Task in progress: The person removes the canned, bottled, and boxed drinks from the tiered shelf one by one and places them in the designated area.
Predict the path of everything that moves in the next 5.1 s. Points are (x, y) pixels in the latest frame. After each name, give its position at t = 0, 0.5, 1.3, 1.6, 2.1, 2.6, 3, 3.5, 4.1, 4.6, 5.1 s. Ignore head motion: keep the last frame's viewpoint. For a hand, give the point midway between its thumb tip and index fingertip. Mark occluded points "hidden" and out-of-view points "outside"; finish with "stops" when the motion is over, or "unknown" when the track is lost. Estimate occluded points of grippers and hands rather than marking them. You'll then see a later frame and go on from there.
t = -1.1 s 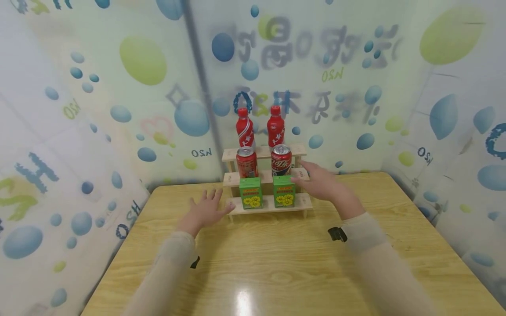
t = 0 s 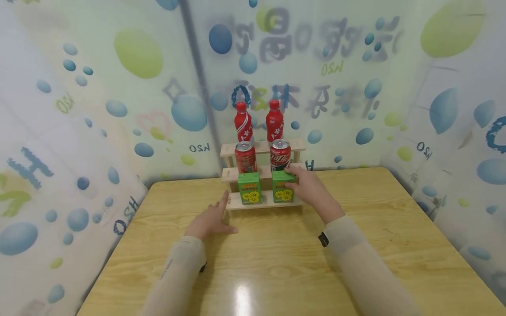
green drink carton: (282, 187) (283, 187) (333, 173) (331, 176) (322, 174) stops
right hand: (281, 177) (281, 176) (332, 165) (329, 168) (324, 165) (326, 165) (328, 162) (307, 133) (278, 142) (276, 150) (277, 149)

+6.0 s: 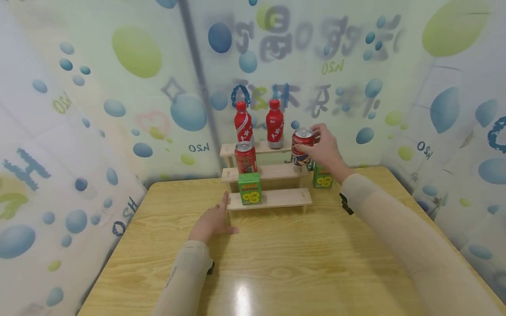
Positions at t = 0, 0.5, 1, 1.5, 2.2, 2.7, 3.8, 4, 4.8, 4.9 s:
Coca-Cola can: (302, 147) (331, 142) (350, 146) (354, 157) (352, 169) stops
right hand: (299, 138) (328, 131) (348, 135) (352, 148) (351, 160) (350, 163) (324, 117) (311, 110) (274, 108) (272, 109)

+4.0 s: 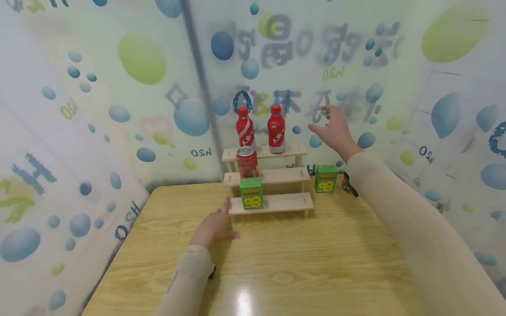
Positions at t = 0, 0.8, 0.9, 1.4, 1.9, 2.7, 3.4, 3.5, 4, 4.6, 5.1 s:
red plastic bottle: (276, 130) (276, 130) (276, 130) (276, 130) (276, 131) (276, 129) (276, 130) (276, 129) (277, 130) (325, 112) (363, 123)
right hand: (312, 115) (275, 112) (273, 114) (271, 122) (272, 122) (272, 122) (272, 123) (273, 123) (274, 121) (323, 102) (361, 113)

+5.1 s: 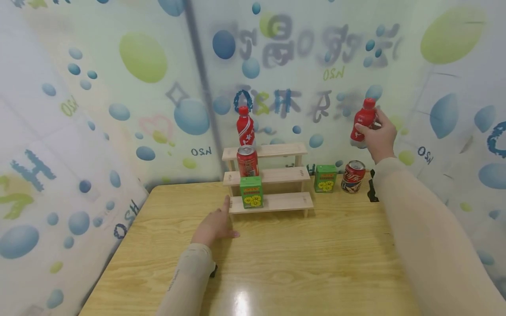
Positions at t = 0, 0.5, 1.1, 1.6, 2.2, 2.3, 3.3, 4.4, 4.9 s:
red plastic bottle: (363, 123) (384, 138) (384, 157) (381, 169) stops
right hand: (361, 113) (382, 127) (381, 148) (381, 160) (379, 162) (380, 163) (383, 139) (268, 147) (248, 181)

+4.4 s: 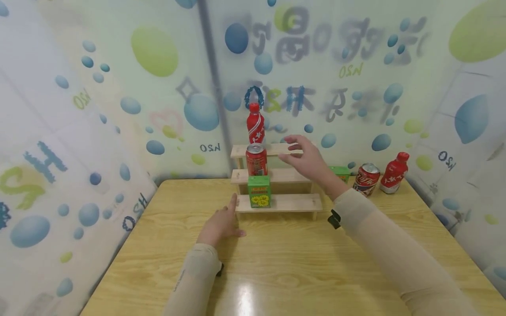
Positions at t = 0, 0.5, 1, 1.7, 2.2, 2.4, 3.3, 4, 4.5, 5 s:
green drink carton: (259, 191) (260, 192) (260, 192) (261, 193) (282, 191) (301, 190) (348, 198) (344, 205) stops
right hand: (278, 147) (256, 180) (255, 180) (258, 184) (288, 181) (307, 179) (352, 186) (353, 190) (348, 189) (348, 189)

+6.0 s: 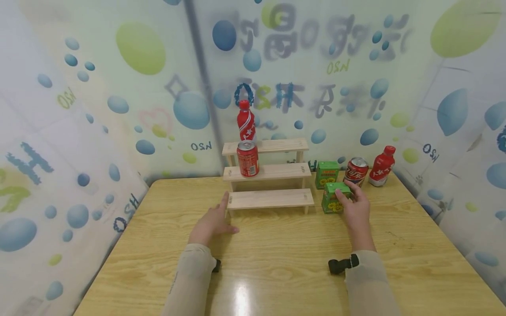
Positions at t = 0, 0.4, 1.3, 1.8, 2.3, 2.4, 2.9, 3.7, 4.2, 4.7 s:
red herbal tea can: (247, 159) (247, 159) (247, 159) (247, 159) (247, 159) (247, 159) (248, 159) (249, 161) (271, 159) (323, 152)
right hand: (338, 184) (337, 183) (337, 179) (327, 149) (258, 136) (249, 139) (240, 147) (240, 148) (265, 146) (320, 138)

